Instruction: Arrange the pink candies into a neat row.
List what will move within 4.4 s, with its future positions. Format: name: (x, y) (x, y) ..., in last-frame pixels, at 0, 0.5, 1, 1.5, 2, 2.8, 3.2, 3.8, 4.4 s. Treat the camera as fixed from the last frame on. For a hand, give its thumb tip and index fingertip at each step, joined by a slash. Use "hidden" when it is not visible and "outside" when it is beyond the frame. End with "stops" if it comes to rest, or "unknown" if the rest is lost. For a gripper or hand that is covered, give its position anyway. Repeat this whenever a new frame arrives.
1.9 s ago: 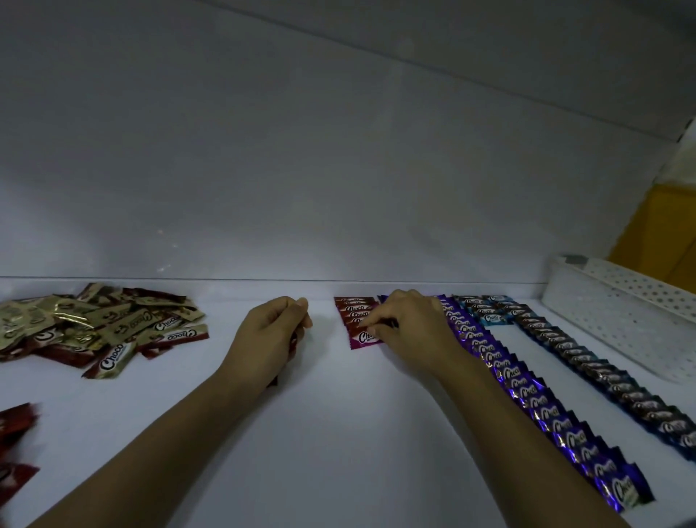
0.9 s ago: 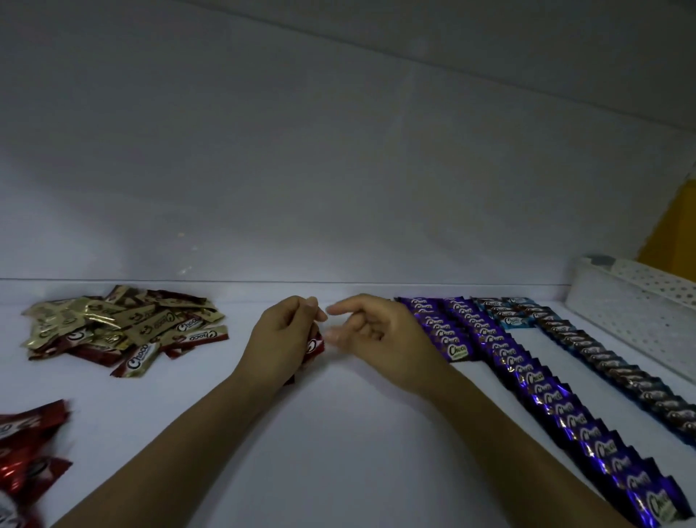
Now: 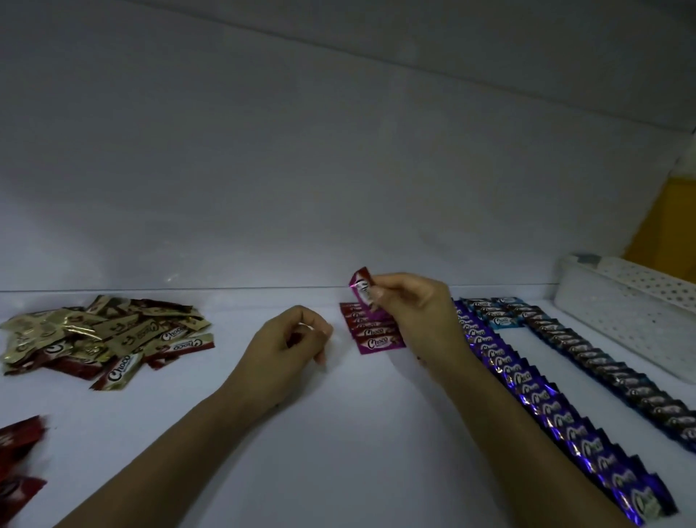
pink Choco candy: (367, 294) (382, 352) (379, 349) hidden hidden hidden (378, 352) stops
pink Choco candy: hidden hidden hidden (290, 364) (337, 313) (389, 352) (384, 361) stops
left hand: (320, 323)/(327, 337) (309, 326)/(329, 332) (294, 321)/(326, 325) (287, 293)/(315, 277) (300, 294)/(285, 263) (325, 347)/(322, 308) (329, 350)/(322, 307) (328, 350)/(321, 306) (330, 349)/(321, 301)
right hand: (369, 292)/(365, 283) (377, 328)/(367, 331) (376, 330)/(373, 331) (320, 333)/(321, 350) (345, 318)/(345, 320) (382, 343)/(376, 333) (377, 346)/(372, 341) (383, 349)/(379, 336) (382, 347)/(373, 329)

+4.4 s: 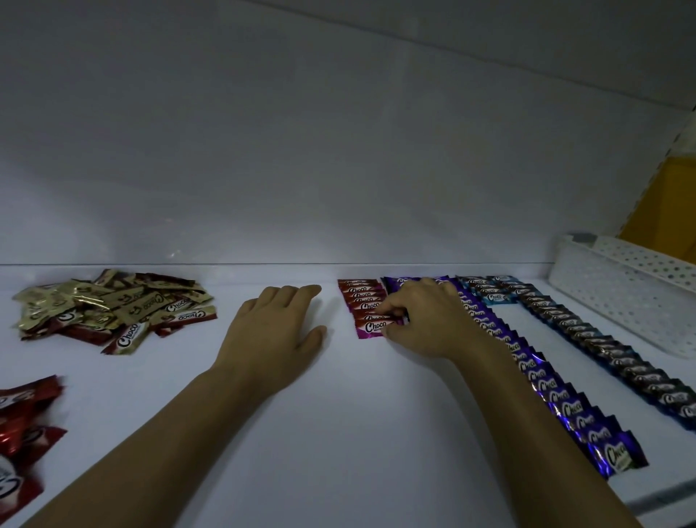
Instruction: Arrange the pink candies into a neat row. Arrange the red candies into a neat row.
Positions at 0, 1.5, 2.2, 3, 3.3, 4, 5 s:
bunch of red Choco candies: (22, 435) (22, 435) (68, 401) outside outside outside (130, 331)
left hand: (326, 319)/(319, 274) (303, 319)/(296, 286) (98, 409)/(86, 367) outside outside (20, 364)/(13, 352) (127, 307)/(134, 306)
right hand: (377, 319)/(369, 302) (325, 315)/(320, 301) (92, 379)/(87, 360) outside outside (68, 457)/(60, 448) (207, 295)/(189, 279)

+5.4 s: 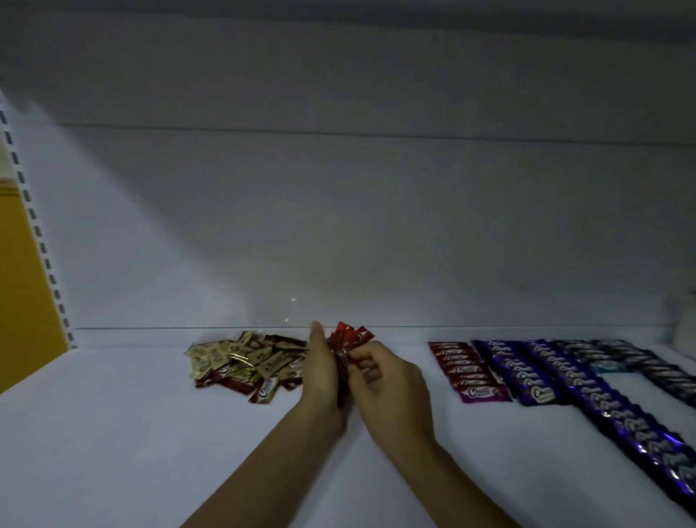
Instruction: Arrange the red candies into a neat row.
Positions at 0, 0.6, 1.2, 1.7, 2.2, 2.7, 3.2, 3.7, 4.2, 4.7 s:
red Choco candy: hidden (394, 342) (400, 416) (400, 416) (386, 390) (398, 351) (393, 349) (388, 347) (382, 344) (382, 344)
red Choco candy: hidden hidden hidden hidden hidden hidden (371, 347) (378, 340) (403, 326) (399, 352)
red Choco candy: hidden hidden hidden hidden hidden hidden hidden (348, 332) (359, 345) (359, 344)
left hand: (320, 322)/(370, 342) (352, 331)/(343, 337) (358, 332)/(346, 335) (355, 332)/(343, 333) (356, 332)/(345, 335) (358, 334)/(348, 337) (356, 322)/(352, 341) (342, 320)/(342, 338) (357, 325)/(352, 342) (352, 324)/(351, 340)
right hand: (348, 363)/(345, 355) (392, 332)/(387, 330) (399, 348)/(393, 349) (393, 372)/(398, 361) (369, 378)/(391, 387) (364, 367)/(378, 353) (388, 319)/(372, 348) (380, 340)/(372, 339) (401, 322)/(405, 315) (392, 347)/(389, 342)

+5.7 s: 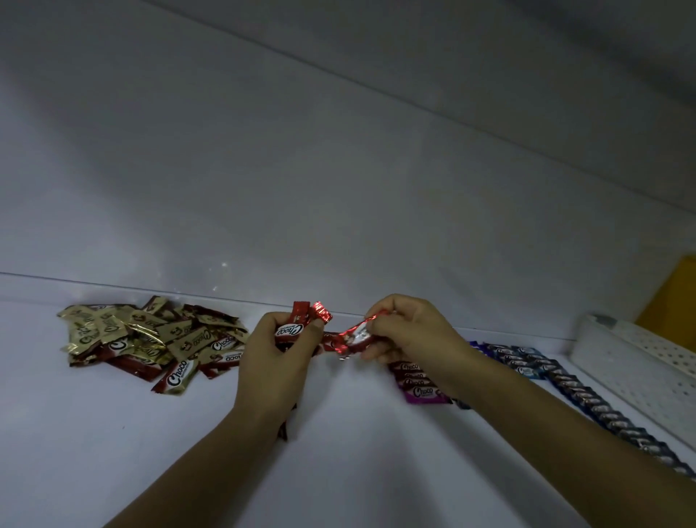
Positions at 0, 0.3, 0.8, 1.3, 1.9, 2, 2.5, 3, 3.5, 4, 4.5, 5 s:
bunch of red Choco candies: (300, 324) (293, 321) (296, 322) (298, 323) (297, 321) (298, 322) (302, 324) (332, 352) (308, 327) (305, 325) stops
red Choco candy: (360, 333) (377, 315) (350, 351) (349, 351) (342, 349) stops
red Choco candy: hidden hidden hidden hidden hidden hidden hidden (351, 337) (349, 387) (350, 386) (342, 358) (342, 359)
left hand: (316, 314)/(308, 318) (308, 306)/(298, 315) (313, 312)/(306, 321) (315, 312)/(308, 319) (316, 310)/(307, 320) (314, 311)/(307, 320) (319, 318)/(316, 320) (360, 356)/(352, 340) (322, 322)/(318, 322) (318, 320)/(313, 319) stops
right hand: (365, 325)/(363, 322) (370, 318)/(371, 315) (340, 350)/(340, 343) (339, 350)/(339, 333) (333, 347)/(337, 335) (333, 347)/(336, 338) (337, 304)/(331, 323) (362, 309)/(358, 311) (384, 392)/(364, 393) (351, 387)/(348, 374) (345, 354)/(344, 336) (347, 356)/(345, 342)

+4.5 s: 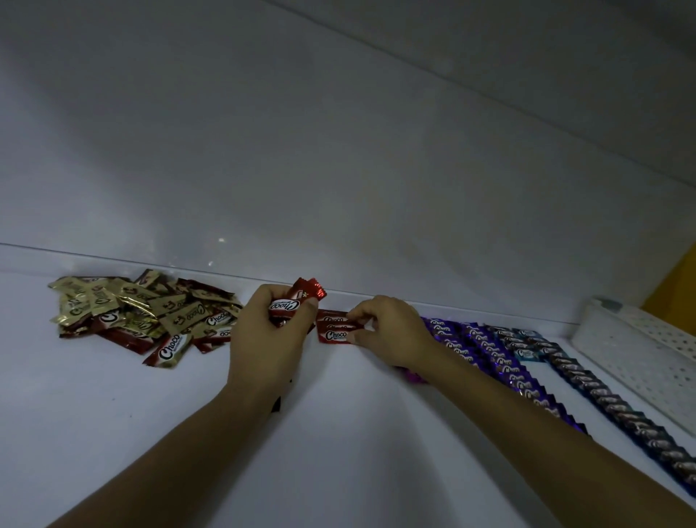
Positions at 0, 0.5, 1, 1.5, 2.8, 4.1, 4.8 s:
bunch of red Choco candies: (296, 300) (297, 301) (325, 322) (330, 317) (290, 300) (293, 301) (282, 295)
red Choco candy: hidden hidden (333, 317) (346, 318) (343, 348) (339, 342) (339, 342)
red Choco candy: hidden hidden hidden hidden hidden (345, 315) (345, 351)
left hand: (311, 295)/(303, 294) (312, 296)/(305, 296) (345, 324)/(343, 308) (351, 338)/(327, 260) (303, 296)/(264, 268) (310, 298)/(312, 304) (295, 283)/(302, 308)
right hand: (343, 332)/(342, 314) (344, 334)/(343, 321) (343, 287)/(334, 306) (323, 325)/(330, 317) (341, 341)/(341, 335) (355, 318)/(345, 302) (342, 337)/(339, 334)

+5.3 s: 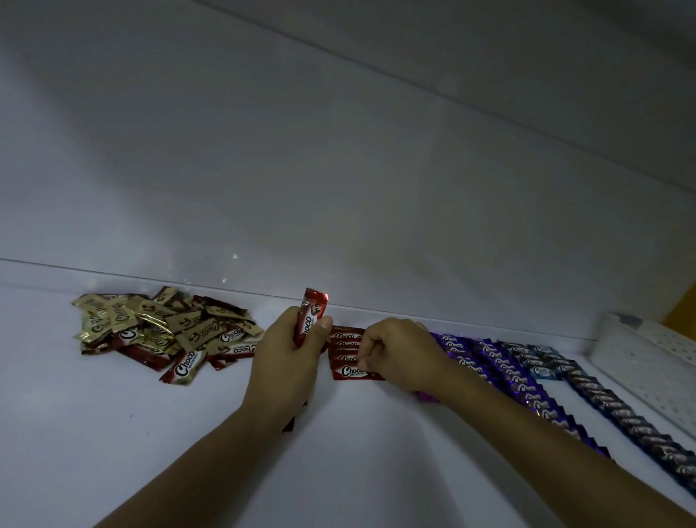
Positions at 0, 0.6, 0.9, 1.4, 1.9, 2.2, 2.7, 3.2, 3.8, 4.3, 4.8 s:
bunch of red Choco candies: (310, 319) (317, 340) (292, 429) (292, 417) (291, 416) (301, 372) (333, 320) (345, 316) (305, 322) (311, 327) (314, 324)
red Choco candy: (311, 317) (344, 322) (363, 365) (366, 388) (359, 381) hidden hidden hidden hidden hidden hidden
red Choco candy: hidden hidden hidden hidden hidden hidden (355, 341) (368, 358) (376, 336) (392, 331) (367, 391)
left hand: (324, 314)/(324, 331) (343, 327)/(352, 334) (350, 343)/(351, 357) (326, 320)/(329, 333) (324, 318)/(327, 331) (302, 304)/(326, 318) (348, 323)/(351, 326) (350, 327)/(360, 321) (315, 325)/(303, 298) (323, 319)/(313, 305) (325, 315)/(320, 309)
right hand: (354, 362)/(357, 360) (355, 319)/(356, 311) (368, 344)/(358, 335) (358, 372)/(355, 372) (353, 367)/(352, 368) (318, 369)/(336, 361) (356, 342)/(351, 334) (372, 333)/(364, 341) (370, 357)/(380, 337) (388, 333)/(383, 344) (364, 371)/(360, 371)

